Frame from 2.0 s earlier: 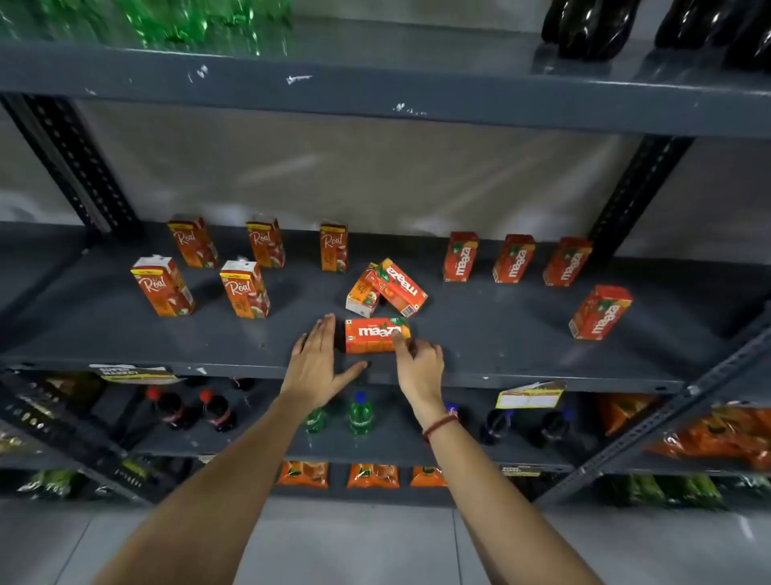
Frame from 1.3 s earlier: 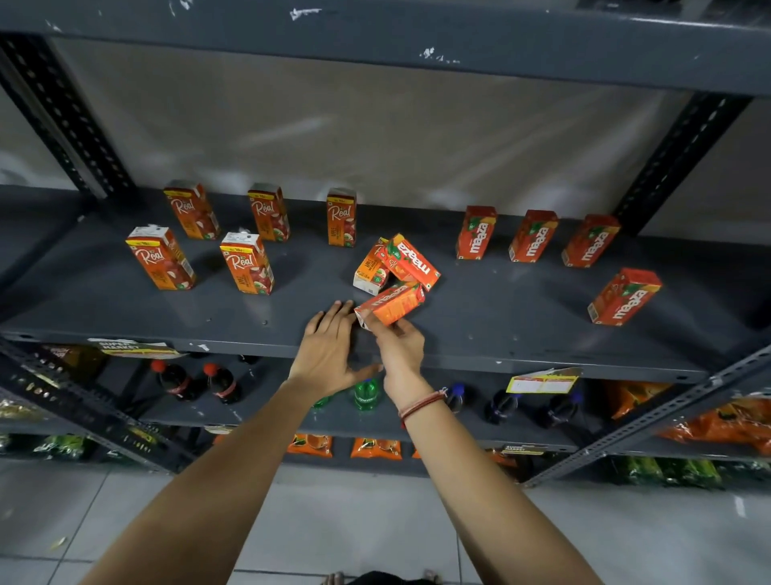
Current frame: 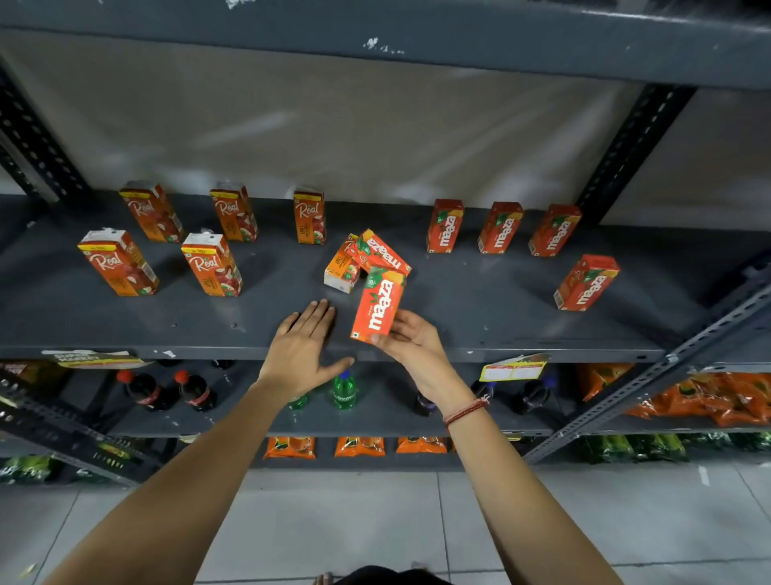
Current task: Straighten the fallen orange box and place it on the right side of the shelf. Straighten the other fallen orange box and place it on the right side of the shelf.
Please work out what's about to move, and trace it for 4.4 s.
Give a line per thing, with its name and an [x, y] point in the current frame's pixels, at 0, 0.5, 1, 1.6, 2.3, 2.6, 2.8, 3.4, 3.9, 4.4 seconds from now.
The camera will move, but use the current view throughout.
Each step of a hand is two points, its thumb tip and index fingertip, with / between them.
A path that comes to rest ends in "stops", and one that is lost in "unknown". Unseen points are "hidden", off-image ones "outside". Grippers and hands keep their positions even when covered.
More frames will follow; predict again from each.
orange Maaza juice box: [378, 305] [501, 276] [517, 275] stops
orange Maaza juice box: [382, 253] [382, 253] [382, 253] [382, 253] [380, 266] [388, 279] [393, 283] [423, 276] [458, 275] [458, 275]
left hand: [353, 357]/[328, 313] [387, 328]/[362, 306] [384, 328]/[360, 306] stops
right hand: [370, 339]/[379, 314] [491, 306]/[505, 286] [510, 302]/[514, 283] [397, 280]/[413, 254] [372, 300]/[386, 281] [372, 315]/[391, 299] [377, 319]/[396, 300] [405, 308]/[426, 288] [441, 303]/[456, 279] [451, 311]/[468, 301]

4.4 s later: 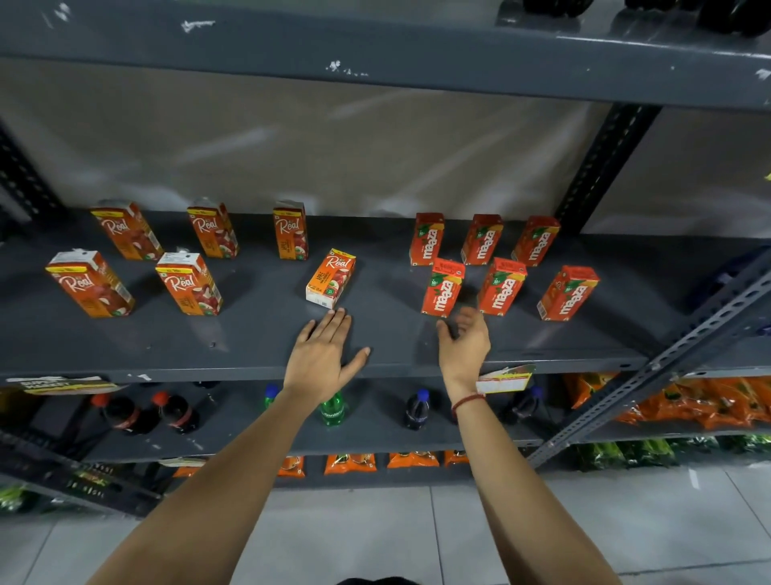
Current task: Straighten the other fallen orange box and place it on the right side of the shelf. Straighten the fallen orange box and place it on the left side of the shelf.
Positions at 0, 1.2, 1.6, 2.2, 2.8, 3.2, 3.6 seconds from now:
orange Real juice box: [330, 279] [311, 280] [289, 294] [289, 278] [281, 281] stops
left hand: [365, 346]/[344, 317] [275, 347]/[264, 326] stops
right hand: [436, 324]/[453, 313] [290, 285]/[326, 283] [283, 313]/[300, 303] [278, 299]/[304, 282] [273, 307]/[295, 277] [276, 313]/[290, 288] [275, 314]/[289, 289]

